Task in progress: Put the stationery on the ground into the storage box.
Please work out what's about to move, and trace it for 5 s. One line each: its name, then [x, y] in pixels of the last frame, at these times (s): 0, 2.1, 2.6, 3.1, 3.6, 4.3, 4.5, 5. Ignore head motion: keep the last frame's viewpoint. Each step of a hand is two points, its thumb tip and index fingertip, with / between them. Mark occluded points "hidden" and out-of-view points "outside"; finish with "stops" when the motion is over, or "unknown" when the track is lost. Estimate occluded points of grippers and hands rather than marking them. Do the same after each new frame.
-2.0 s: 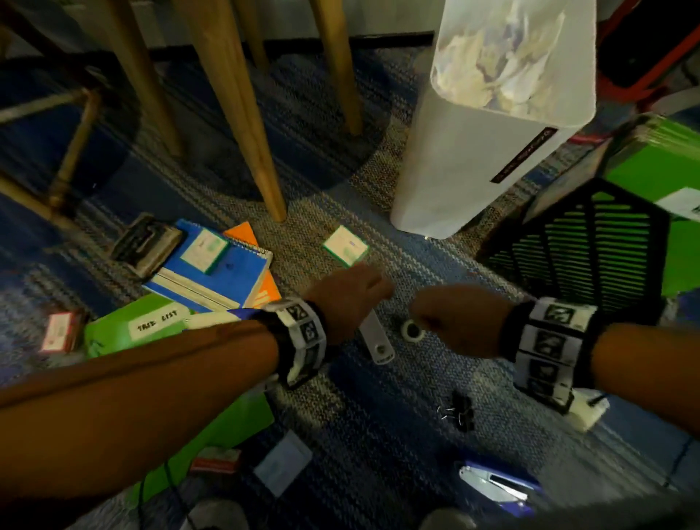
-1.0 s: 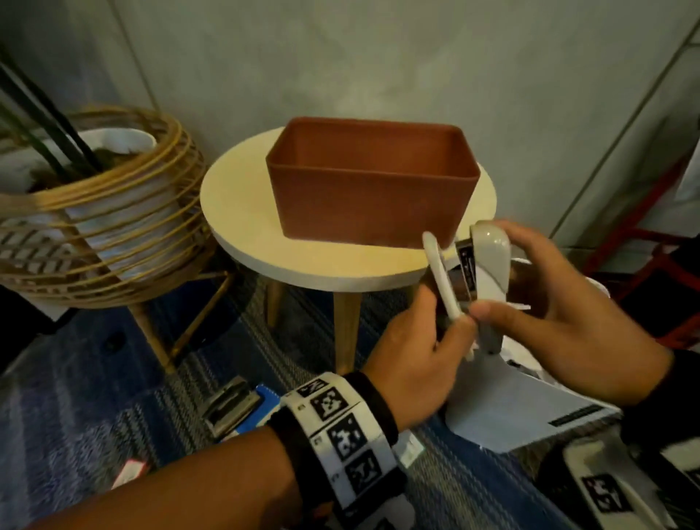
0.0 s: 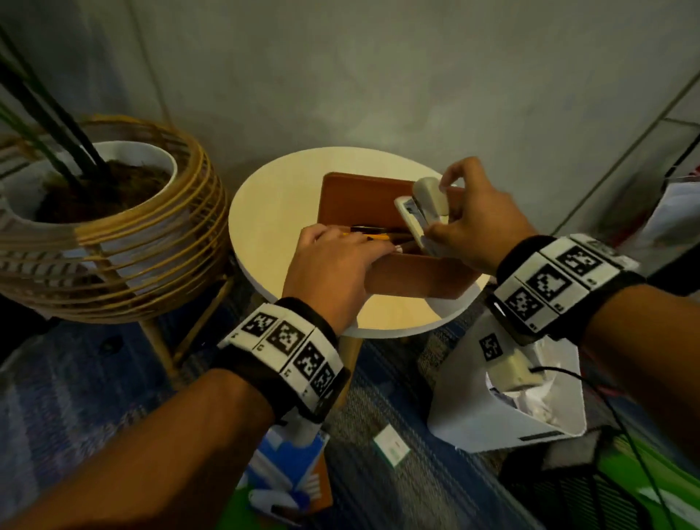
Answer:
green task list folder: [235, 508] outside outside [194, 420] [379, 401] outside outside outside
left hand: [370, 258]/[400, 236] outside/[149, 522] [154, 521]/[157, 503] [133, 406]/[139, 401] [293, 408]/[293, 374] [433, 467]/[455, 482] [438, 480]/[459, 502] [480, 506]/[498, 523]
right hand: [427, 229]/[445, 184] [194, 524]/[182, 493] [207, 486]/[195, 426] [263, 415]/[260, 400] [403, 428]/[410, 409] outside outside outside

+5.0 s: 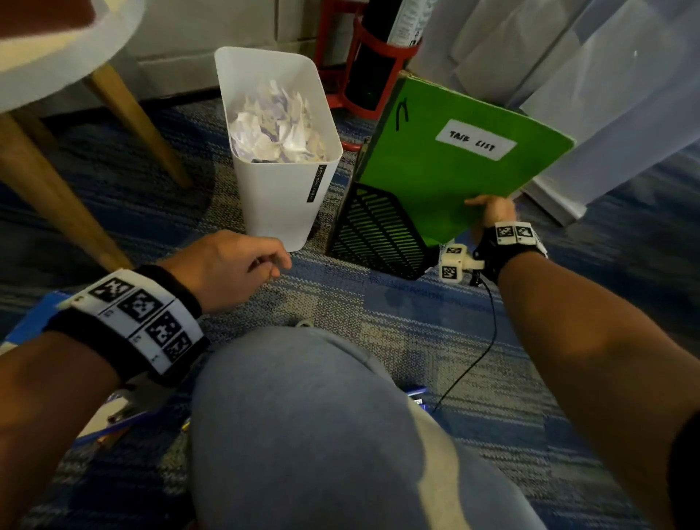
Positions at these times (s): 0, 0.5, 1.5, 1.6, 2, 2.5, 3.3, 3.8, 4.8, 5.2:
green task list folder: [454, 164] [430, 214] [413, 195] stops
blue and orange spiral notebooks: [38, 322] [38, 322] [38, 322] [38, 322] [38, 322] [49, 362] [73, 329] [82, 319] [229, 257] [381, 224]
small tape roll: [304, 325] [304, 325] [276, 335] [264, 334] [175, 364] [181, 399] stops
left hand: [269, 267]/[288, 269] [249, 278]/[268, 280] [201, 406]/[208, 390] [203, 409]/[209, 393] [136, 381]/[121, 364] [74, 367]/[64, 386] [71, 320]/[60, 315] [94, 306]/[48, 299] [190, 219]/[173, 222] [313, 249]/[301, 215]
right hand: [465, 208]/[469, 196] [439, 271]/[436, 258] [292, 339]/[292, 339] [283, 335]/[281, 336] [185, 360]/[170, 337] [132, 346]/[136, 315] [146, 287]/[130, 276] [55, 248]/[126, 243] [226, 218]/[220, 201] [393, 216]/[381, 199]

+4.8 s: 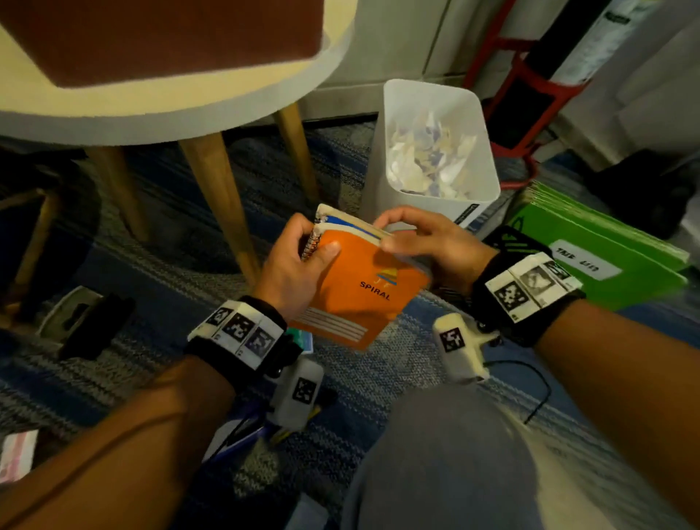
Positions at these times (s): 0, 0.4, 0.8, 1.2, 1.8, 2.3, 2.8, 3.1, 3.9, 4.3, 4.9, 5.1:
blue and orange spiral notebooks: [355, 281] [520, 278] [670, 258] [515, 261] [498, 284] [498, 284] hidden hidden hidden hidden hidden hidden
small white paper scraps: hidden hidden hidden hidden [206, 356] [206, 356] [206, 356] [206, 356] [200, 343] hidden hidden hidden
left hand: [339, 240]/[323, 240] [456, 295]/[449, 255] [423, 319]/[433, 317] [428, 326]/[441, 335] [330, 331]/[335, 338] [208, 368]/[203, 348] [195, 408]/[197, 384] [199, 399]/[190, 373] [188, 383]/[191, 375] [189, 389]/[198, 388] [148, 392]/[147, 373] [156, 394]/[152, 373]
right hand: [376, 246]/[370, 227] [564, 278]/[554, 256] outside [548, 264]/[545, 253] [401, 302]/[389, 305] [311, 431]/[266, 426] [303, 416]/[289, 411] [227, 386]/[216, 367] [215, 338]/[209, 329] [218, 342]/[226, 345] [218, 335]/[219, 337] [214, 342]/[211, 344]

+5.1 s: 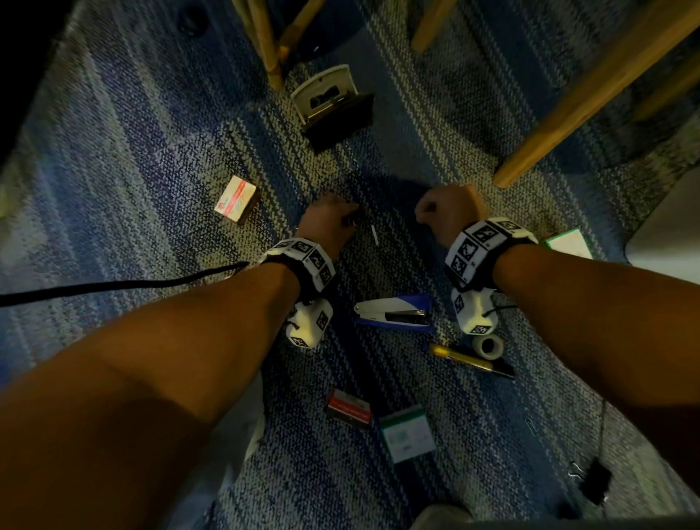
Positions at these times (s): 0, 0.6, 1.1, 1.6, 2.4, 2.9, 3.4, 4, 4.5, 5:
small white paper scraps: hidden hidden [466, 189] [466, 189] [463, 190] [543, 175] outside outside hidden hidden
left hand: [350, 226]/[353, 203] [330, 224]/[327, 225] [304, 235]/[303, 232] [352, 228]/[351, 212] [350, 222]/[343, 217] [427, 164]/[424, 177] outside outside outside [431, 266]/[440, 274]
right hand: [425, 214]/[419, 214] [416, 210]/[415, 212] [378, 241]/[370, 243] [403, 244]/[397, 242] [472, 196]/[466, 197] [558, 172]/[546, 178] outside outside outside [515, 294]/[532, 238]

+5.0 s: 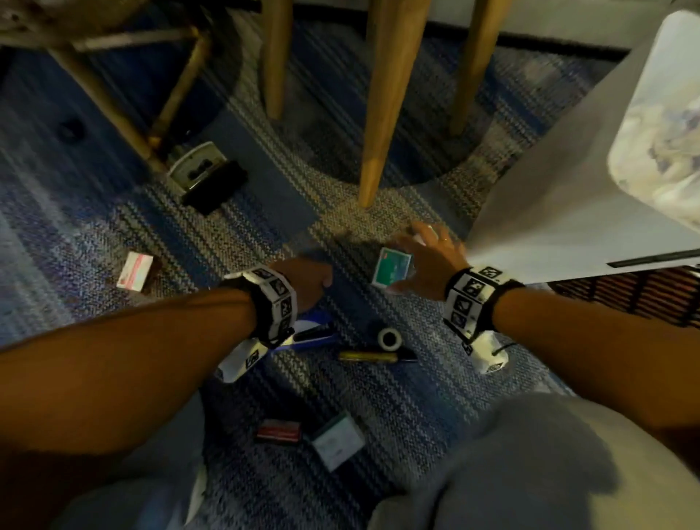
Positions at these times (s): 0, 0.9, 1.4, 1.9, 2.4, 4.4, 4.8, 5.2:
green and white staple box: [392, 268] [389, 250] [480, 275] [588, 300] outside hidden hidden hidden
green and white staple box: [424, 241] [411, 229] [548, 293] outside hidden hidden hidden hidden
yellow and black pen: [376, 356] [376, 356] [376, 356] [376, 356] [376, 356] [376, 356] [376, 356] [352, 331]
left hand: [315, 285]/[324, 290] [404, 257]/[394, 254] [500, 304]/[503, 268] [682, 308]/[660, 269] unknown
right hand: [387, 289]/[392, 241] [381, 289]/[391, 235] [547, 320]/[561, 279] outside unknown

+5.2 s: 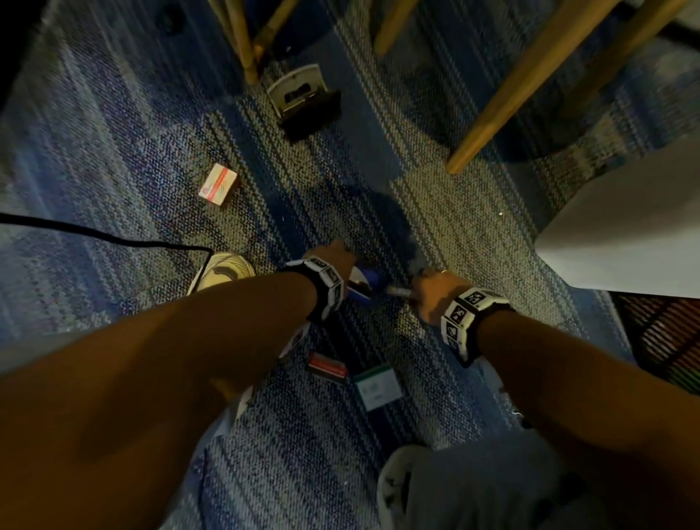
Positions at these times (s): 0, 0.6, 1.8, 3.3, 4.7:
green and white staple box: [377, 388] hidden [396, 281] outside hidden
blue and white stapler: [364, 281] [352, 354] [349, 242] hidden hidden
red staple box: [327, 366] [319, 388] hidden outside hidden
yellow and black pen: [407, 293] hidden [401, 264] outside hidden
left hand: [335, 288]/[346, 262] [331, 383]/[338, 343] [346, 275]/[342, 247] outside unknown
right hand: [416, 308]/[416, 302] [357, 421]/[355, 376] [389, 271]/[401, 268] outside unknown

